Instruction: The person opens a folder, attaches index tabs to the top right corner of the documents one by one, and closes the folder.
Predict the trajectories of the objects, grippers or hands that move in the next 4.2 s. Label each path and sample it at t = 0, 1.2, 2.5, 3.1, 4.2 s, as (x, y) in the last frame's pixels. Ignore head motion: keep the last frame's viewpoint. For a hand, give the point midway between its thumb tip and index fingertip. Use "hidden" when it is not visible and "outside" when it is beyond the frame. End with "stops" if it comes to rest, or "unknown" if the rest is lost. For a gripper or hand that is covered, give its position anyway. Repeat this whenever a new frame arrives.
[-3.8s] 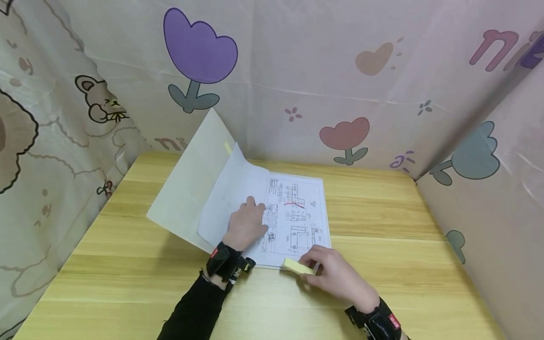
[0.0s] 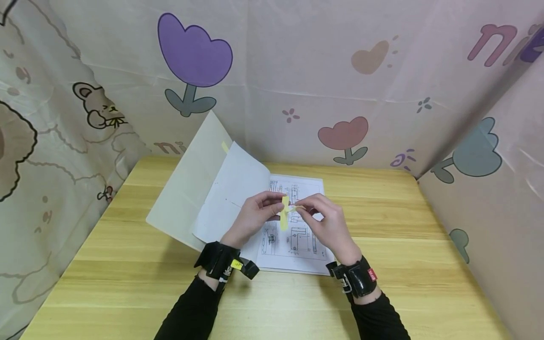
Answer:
yellow index tab pad: (285, 213) (288, 219) (303, 238) (313, 282) (309, 287)
single yellow index tab: (293, 207) (302, 203) (333, 191) (331, 204) (333, 186)
left hand: (279, 202) (284, 209) (294, 232) (305, 284) (312, 253)
right hand: (292, 210) (308, 203) (332, 202) (331, 214) (333, 189)

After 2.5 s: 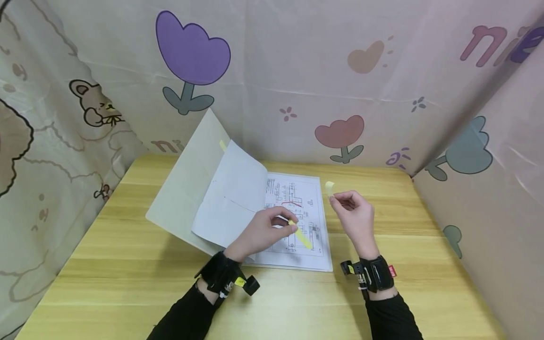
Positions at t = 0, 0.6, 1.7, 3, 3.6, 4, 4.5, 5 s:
yellow index tab pad: (301, 235) (311, 278) (307, 283) stops
single yellow index tab: (330, 189) (328, 201) (330, 184) (318, 190) stops
left hand: (292, 229) (303, 280) (309, 249) (301, 202) (301, 202) (303, 198) (311, 198) (309, 200)
right hand: (329, 200) (328, 211) (330, 187) (316, 193) stops

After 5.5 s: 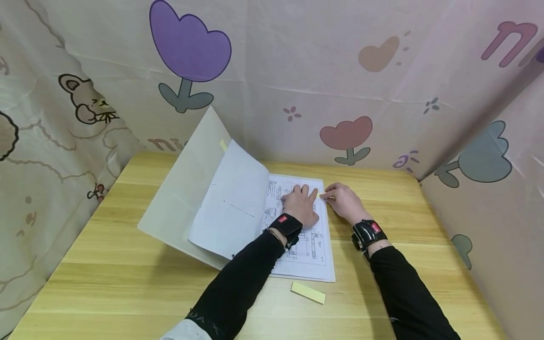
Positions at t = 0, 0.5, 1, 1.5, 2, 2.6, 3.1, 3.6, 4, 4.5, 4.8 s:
single yellow index tab: (322, 196) (321, 195) (321, 195) (324, 195) (324, 195) (324, 195) (324, 195) (325, 194) (324, 192) (320, 181) (316, 169)
white printed drawing page: (296, 227) (296, 227) (296, 227) (296, 227) (296, 227) (296, 227) (297, 225) (297, 224) (296, 217) (295, 204) (288, 206)
left hand: (314, 202) (309, 204) (308, 204) (307, 204) (302, 213) (289, 260) (288, 271) (287, 267) (291, 253) (284, 227) (270, 225)
right hand: (320, 200) (320, 199) (318, 200) (328, 202) (329, 201) (321, 221) (319, 225) (322, 219) (321, 214) (320, 212) (314, 218)

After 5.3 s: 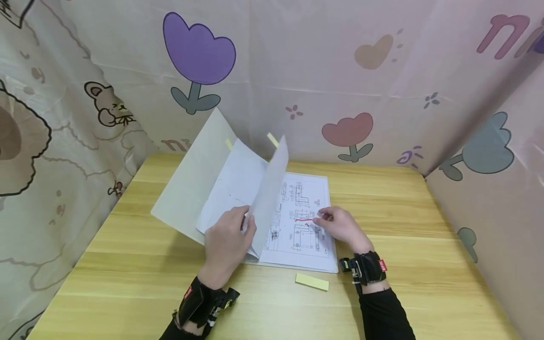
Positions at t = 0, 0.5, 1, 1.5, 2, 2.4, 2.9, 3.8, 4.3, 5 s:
yellow index tab pad: (312, 281) (312, 281) (312, 281) (312, 281) (312, 281) (312, 281) (312, 281) (308, 272) (300, 221) (276, 204)
single yellow index tab: (273, 140) (230, 146) stops
white printed drawing page: (269, 196) (252, 201) (248, 202) (241, 202) (240, 200) (236, 201) (233, 197) stops
left hand: (245, 215) (228, 220) (220, 215) (240, 233) (271, 227) (269, 231) (267, 232) (266, 231) (271, 225) (267, 196)
right hand: (312, 218) (311, 219) (311, 220) (311, 220) (311, 220) (310, 221) (306, 249) (305, 280) (294, 228) (273, 213)

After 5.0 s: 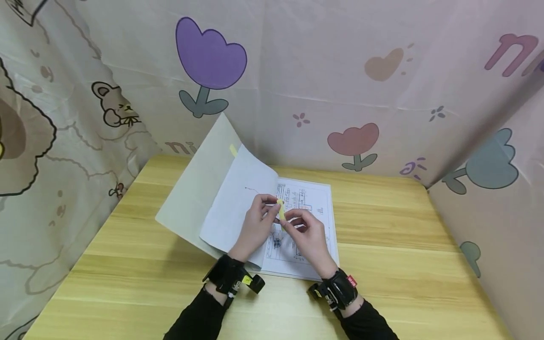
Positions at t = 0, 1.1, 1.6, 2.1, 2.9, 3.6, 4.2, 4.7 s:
yellow index tab pad: (280, 211) (280, 216) (280, 217) (282, 219) (286, 226) (288, 229) (287, 228) (304, 250)
single yellow index tab: hidden hidden hidden (285, 219) (296, 217) (303, 212) (317, 201) (329, 211)
left hand: (273, 203) (273, 204) (274, 205) (275, 206) (281, 212) (285, 217) (287, 215) (297, 242)
right hand: (278, 220) (279, 236) (280, 235) (283, 230) (298, 216) (308, 211) (320, 207) (328, 222)

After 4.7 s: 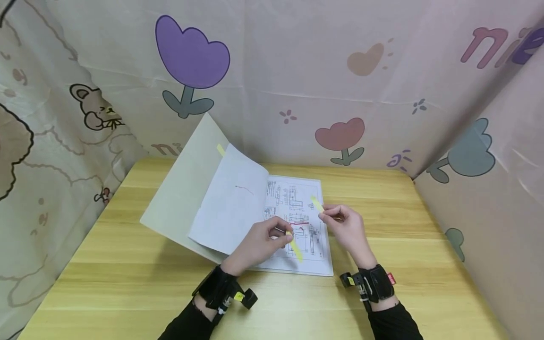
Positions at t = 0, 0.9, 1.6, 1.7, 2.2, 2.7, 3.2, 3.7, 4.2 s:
yellow index tab pad: (295, 246) (299, 285) stops
single yellow index tab: (318, 206) (324, 212) (328, 187) (328, 185) (324, 185) (318, 192) stops
left hand: (288, 238) (287, 288) (300, 224) (299, 210) (301, 192) (300, 200) (299, 201) (299, 201) (308, 198)
right hand: (318, 217) (323, 216) (328, 191) (328, 189) (321, 186) (318, 193) (317, 196) stops

